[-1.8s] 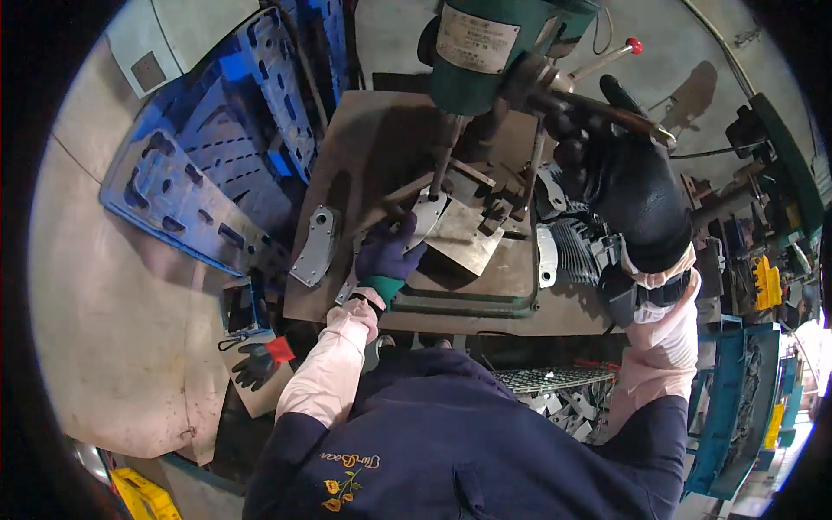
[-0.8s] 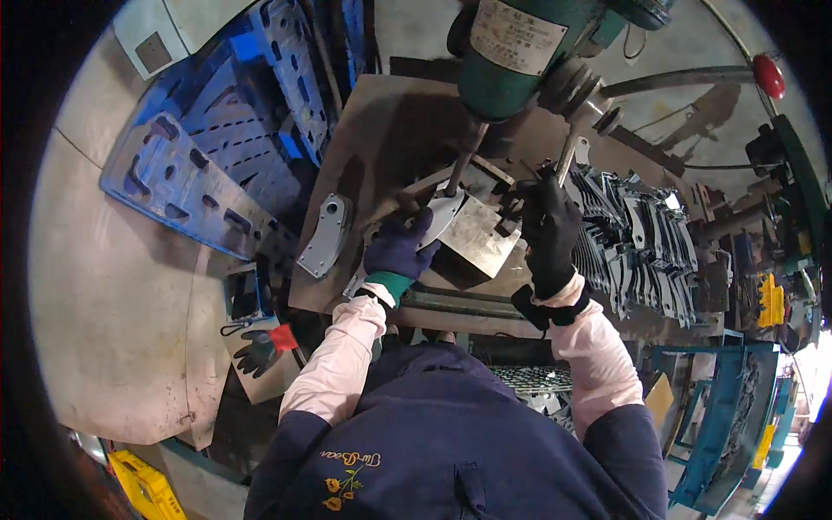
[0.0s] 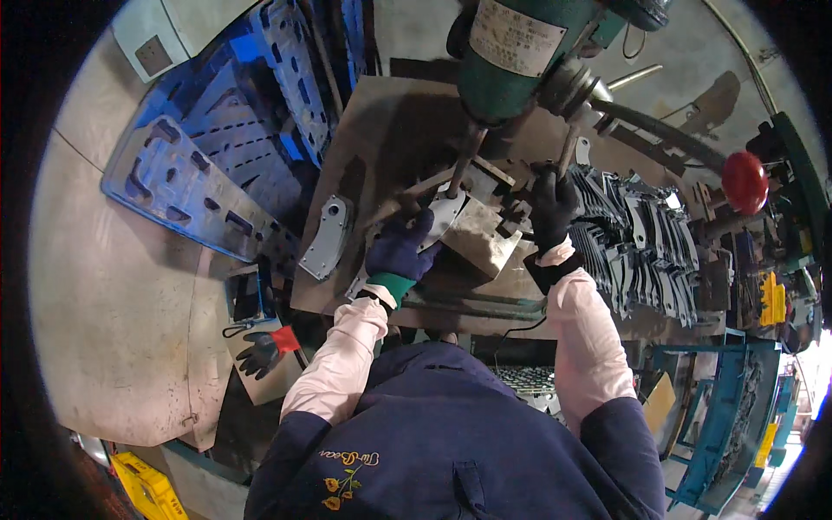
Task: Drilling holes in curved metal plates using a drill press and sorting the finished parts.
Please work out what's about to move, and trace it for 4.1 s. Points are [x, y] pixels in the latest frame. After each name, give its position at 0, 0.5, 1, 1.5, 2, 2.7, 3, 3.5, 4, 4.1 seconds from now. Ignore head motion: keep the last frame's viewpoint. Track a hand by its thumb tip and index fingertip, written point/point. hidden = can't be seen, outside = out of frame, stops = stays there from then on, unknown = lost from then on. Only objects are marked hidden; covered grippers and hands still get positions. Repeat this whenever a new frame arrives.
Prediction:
drill press feed handle: [568, 149] [574, 138] [595, 114] [585, 128] [588, 148] [631, 127] [644, 132] [652, 137] stops
curved metal plate: [441, 217] [442, 217] [442, 217] [445, 214] [442, 217] [322, 240] [331, 229] [334, 229] [315, 245] [340, 225]
left hand: [434, 249]/[430, 215] [435, 248]/[431, 215] [438, 248]/[429, 216] [440, 244]/[433, 215] [436, 247]/[432, 212] [329, 279]/[311, 251] [339, 265]/[321, 237] [346, 268]/[322, 237] [318, 263]/[289, 238] [323, 269]/[296, 243]
right hand: [544, 174]/[537, 168] [551, 164]/[545, 157] [582, 126]/[583, 117] [554, 153]/[553, 142] [586, 183]/[553, 151] [657, 104]/[655, 131] [659, 104]/[654, 131] [660, 156]/[621, 150] [585, 206]/[594, 198] [577, 211]/[594, 194]

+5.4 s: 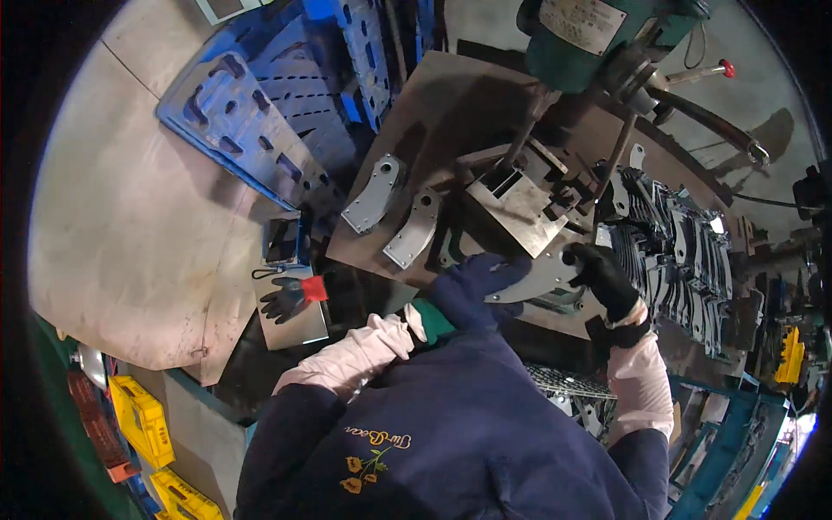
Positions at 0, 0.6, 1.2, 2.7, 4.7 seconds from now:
drill press feed handle: [699, 114] [695, 112] [686, 113] [618, 145] [609, 143]
curved metal plate: [537, 278] [485, 200] [489, 186] stops
left hand: [512, 312]/[520, 264] [474, 235]/[470, 200] [481, 219]/[482, 184] stops
right hand: [581, 257]/[569, 249] [735, 134]/[687, 103] [726, 128]/[683, 105] [593, 164]/[585, 165] [586, 166]/[574, 162]

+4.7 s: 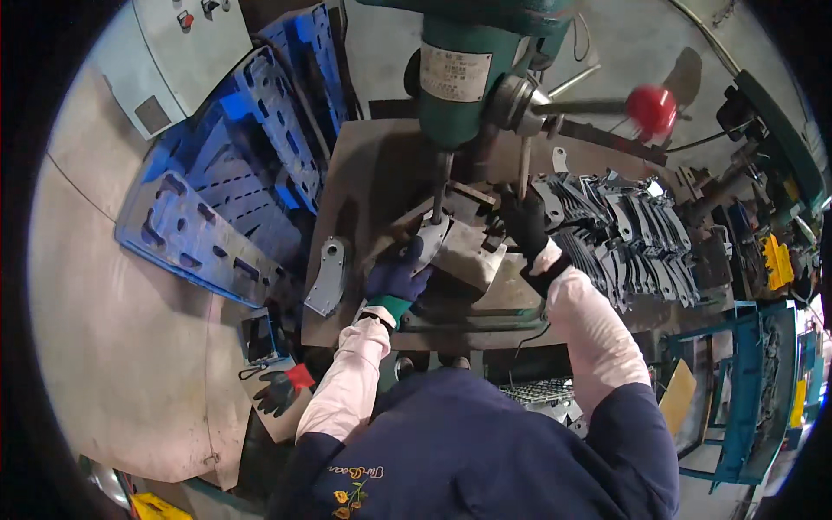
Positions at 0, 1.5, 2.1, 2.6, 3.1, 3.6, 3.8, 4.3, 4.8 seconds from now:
drill press feed handle: [524, 162] [576, 124] [578, 129] [578, 129] [578, 129] [578, 129] [578, 129] [580, 125] [536, 135]
curved metal plate: [430, 239] [380, 289] [367, 289] [363, 293] [366, 291] [368, 299] stops
curved metal plate: hidden hidden hidden hidden hidden [512, 291] [469, 287] [430, 244] [430, 240]
left hand: [427, 271]/[420, 241] [389, 322]/[366, 296] [387, 321]/[363, 293] [379, 322]/[349, 296] [418, 321]/[403, 291] [496, 328]/[490, 276] [458, 326]/[447, 281] [431, 273]/[416, 241] [432, 270]/[419, 238]
right hand: [510, 191]/[498, 191] [588, 111]/[538, 118] [577, 235]/[576, 224] [543, 221]/[545, 216] [592, 209]/[588, 211] [535, 268]/[522, 253] [545, 232]/[531, 223] [595, 108]/[549, 111] [573, 127]/[537, 126]

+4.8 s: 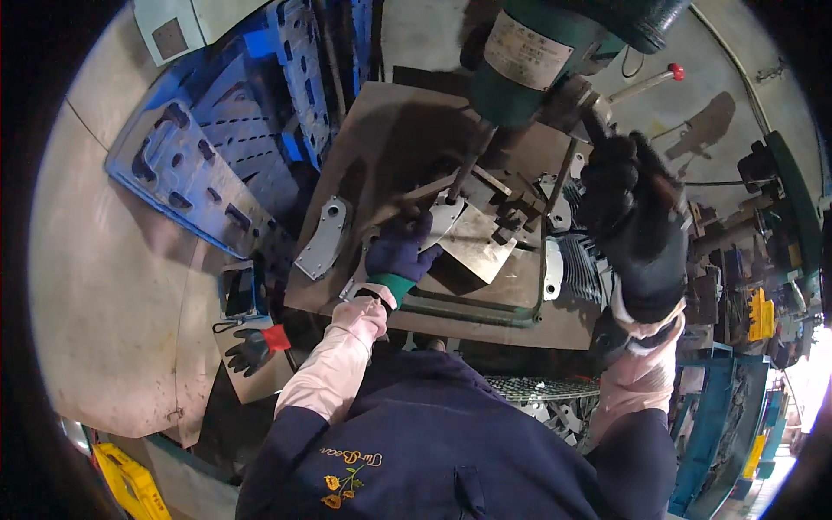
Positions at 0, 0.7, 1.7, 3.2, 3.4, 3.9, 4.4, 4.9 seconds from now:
drill press feed handle: [611, 146] [571, 165] [568, 166] [575, 153] [562, 161] [614, 149] [643, 144] [644, 144]
curved metal plate: [441, 218] [441, 222] [442, 222] [442, 218] [439, 219] [442, 225] [322, 233] [329, 233]
left hand: [436, 250]/[429, 214] [438, 251]/[428, 214] [436, 254]/[429, 216] [437, 250]/[429, 216] [434, 251]/[425, 215] [430, 260]/[422, 229] [326, 272]/[309, 240] [343, 262]/[320, 234]
right hand: [641, 148]/[605, 135] [542, 210]/[532, 217] [545, 183]/[535, 180] [555, 165]/[545, 162] [530, 181]/[517, 182] [631, 145]/[598, 140] [662, 128]/[627, 135] [658, 180]/[617, 162]

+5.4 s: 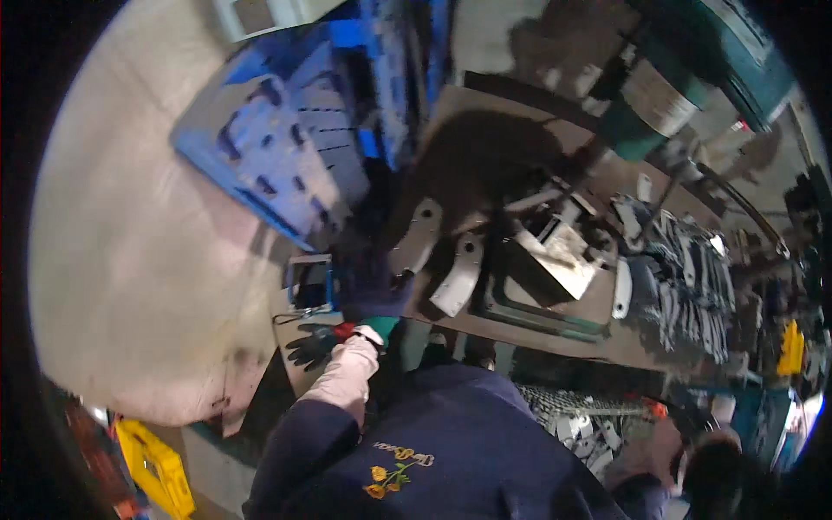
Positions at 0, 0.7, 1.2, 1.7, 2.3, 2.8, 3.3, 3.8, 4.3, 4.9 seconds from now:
stack of curved metal plates: [419, 242] [419, 242] [419, 242] [419, 242] [419, 242] [419, 242] [419, 235] [435, 254] [448, 307] outside
stack of curved metal plates: [460, 277] [460, 277] [460, 277] [460, 277] [460, 277] [460, 277] [462, 270] [451, 275] [507, 334] outside
left hand: [413, 278]/[382, 249] [407, 299]/[369, 273] [413, 309]/[372, 284] [404, 314]/[366, 294] [368, 309]/[355, 290] [397, 229]/[387, 209] [426, 236]/[420, 226] [432, 251]/[432, 234] [445, 298]/[445, 278] [586, 502]/[592, 481]
right hand: [726, 357]/[715, 325] [691, 393]/[683, 371] [679, 404]/[672, 384] [669, 414]/[663, 394] [642, 403]/[634, 382] [467, 304]/[463, 297] [459, 283]/[454, 294] [440, 292]/[452, 274] [487, 324]/[481, 313] outside

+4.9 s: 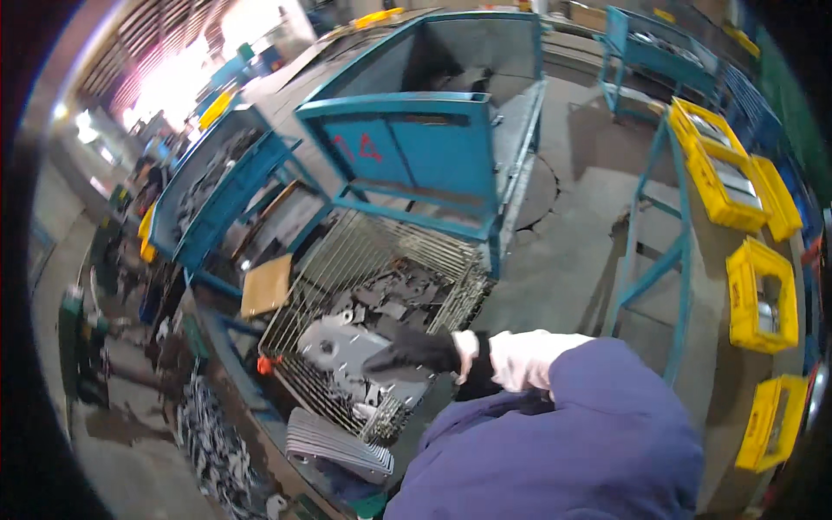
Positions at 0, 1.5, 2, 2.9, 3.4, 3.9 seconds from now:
stack of curved metal plates: [338, 446] [530, 151] [504, 146] [503, 127] [511, 130] [509, 122]
stack of curved metal plates: [361, 359] [586, 121] [524, 104] [498, 113] [500, 103] [491, 108]
left hand: [316, 455]/[314, 447] [517, 158]/[519, 160] [505, 160]/[501, 171] [498, 140]/[497, 150] [513, 145]/[511, 149] [509, 135]/[511, 142]
right hand: [375, 359]/[370, 355] [587, 126]/[584, 132] [521, 111]/[527, 110] [495, 117]/[502, 123] [515, 128]/[501, 104] [507, 130]/[491, 110]

